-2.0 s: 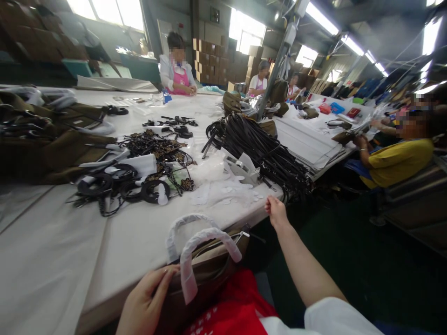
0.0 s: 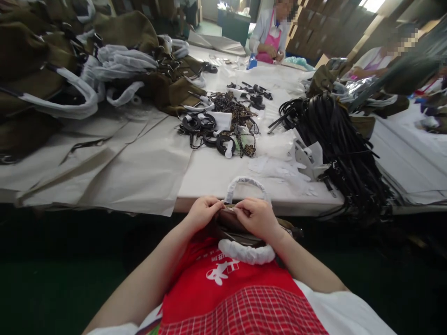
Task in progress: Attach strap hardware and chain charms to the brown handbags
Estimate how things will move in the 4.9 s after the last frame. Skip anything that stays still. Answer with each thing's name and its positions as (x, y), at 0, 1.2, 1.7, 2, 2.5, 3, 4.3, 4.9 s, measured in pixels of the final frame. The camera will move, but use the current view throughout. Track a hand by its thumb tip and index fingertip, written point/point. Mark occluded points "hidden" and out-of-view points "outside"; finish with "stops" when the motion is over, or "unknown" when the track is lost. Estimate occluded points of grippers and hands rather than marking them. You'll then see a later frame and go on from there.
olive-brown handbag with wrapped handles: (246, 233) (251, 219) (245, 216) (244, 213) (258, 221) (254, 222) (235, 221) (232, 221)
coiled black strap: (225, 143) (225, 143) (225, 143) (225, 143) (224, 145) (226, 175) (215, 177) (215, 177)
left hand: (224, 203)/(225, 211) (237, 199)/(242, 194) (233, 185)/(231, 184) (235, 177)/(234, 177) (234, 156)/(232, 150) (208, 177)/(217, 169) (208, 194)/(210, 193) (207, 189)/(209, 194)
right hand: (237, 208)/(236, 212) (240, 196)/(237, 199) (239, 192)/(237, 196) (229, 192)/(227, 197) (233, 203)/(229, 209) (233, 205)/(232, 209) (216, 200)/(217, 203) (215, 197)/(214, 194)

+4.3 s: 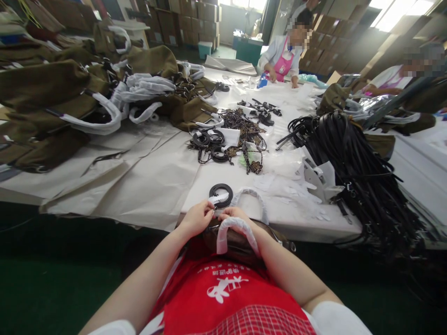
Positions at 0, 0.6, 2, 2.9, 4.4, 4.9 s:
olive-brown handbag with wrapped handles: (237, 244) (235, 243) (228, 246) (230, 247) hidden hidden
coiled black strap: (221, 195) (221, 195) (202, 201) stops
left hand: (212, 211)/(214, 210) (212, 206)/(213, 211) (203, 207)/(204, 208) (213, 217)/(216, 222) unknown
right hand: (220, 218)/(220, 222) (219, 215)/(218, 212) (212, 216)/(217, 209) (218, 219)/(219, 219) unknown

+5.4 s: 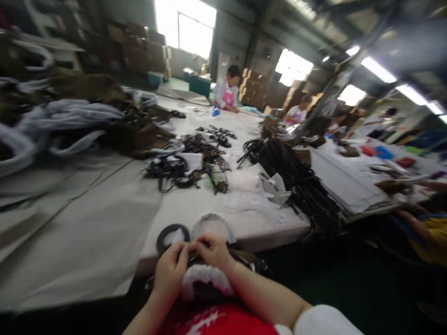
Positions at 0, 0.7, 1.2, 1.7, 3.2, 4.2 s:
olive-brown handbag with wrapped handles: (208, 282) (211, 286) (208, 284) (207, 283) (205, 271) (216, 262)

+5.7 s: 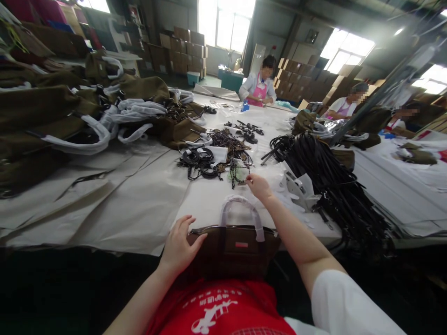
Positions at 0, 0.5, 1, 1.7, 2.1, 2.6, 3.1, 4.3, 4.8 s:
olive-brown handbag with wrapped handles: (234, 253) (240, 253) (240, 253) (240, 253) (240, 253) (240, 252) (239, 253) (270, 231) (257, 240)
chain charm with pendant: (244, 181) (228, 242) (222, 256) (238, 254) (254, 253) (258, 254) (255, 250) hidden hidden
left hand: (203, 232)/(196, 220) (228, 248)/(230, 236) (225, 246)/(225, 246) (240, 242)/(240, 249) (256, 241)/(255, 249) (270, 236)/(264, 235) (269, 230)/(262, 232) unknown
right hand: (247, 181)/(246, 182) (227, 238)/(230, 240) (228, 231)/(227, 244) (245, 240)/(244, 251) (260, 248)/(261, 257) (262, 251)/(263, 258) (259, 242)/(258, 248) (262, 227)/(259, 240) unknown

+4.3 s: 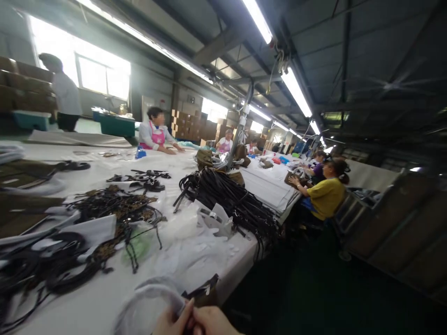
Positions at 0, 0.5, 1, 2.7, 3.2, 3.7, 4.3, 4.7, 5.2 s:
olive-brown handbag with wrapped handles: (199, 302) outside outside outside outside outside outside stops

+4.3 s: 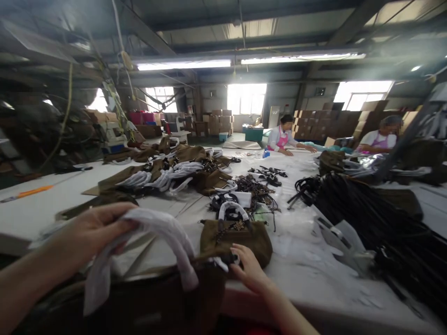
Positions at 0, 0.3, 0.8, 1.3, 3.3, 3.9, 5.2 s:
olive-brown handbag with wrapped handles: (140, 298) outside outside (233, 322) (273, 329) outside outside
left hand: (145, 222)/(142, 224) (220, 278)/(213, 282) outside/(239, 308) (224, 301)/(225, 300) (249, 300)/(249, 298) (249, 301)/(251, 298) (242, 298)/(249, 300)
right hand: (230, 263)/(229, 249) (273, 332)/(252, 298) outside outside (227, 313)/(230, 325) (242, 330)/(242, 332) (255, 324)/(248, 318)

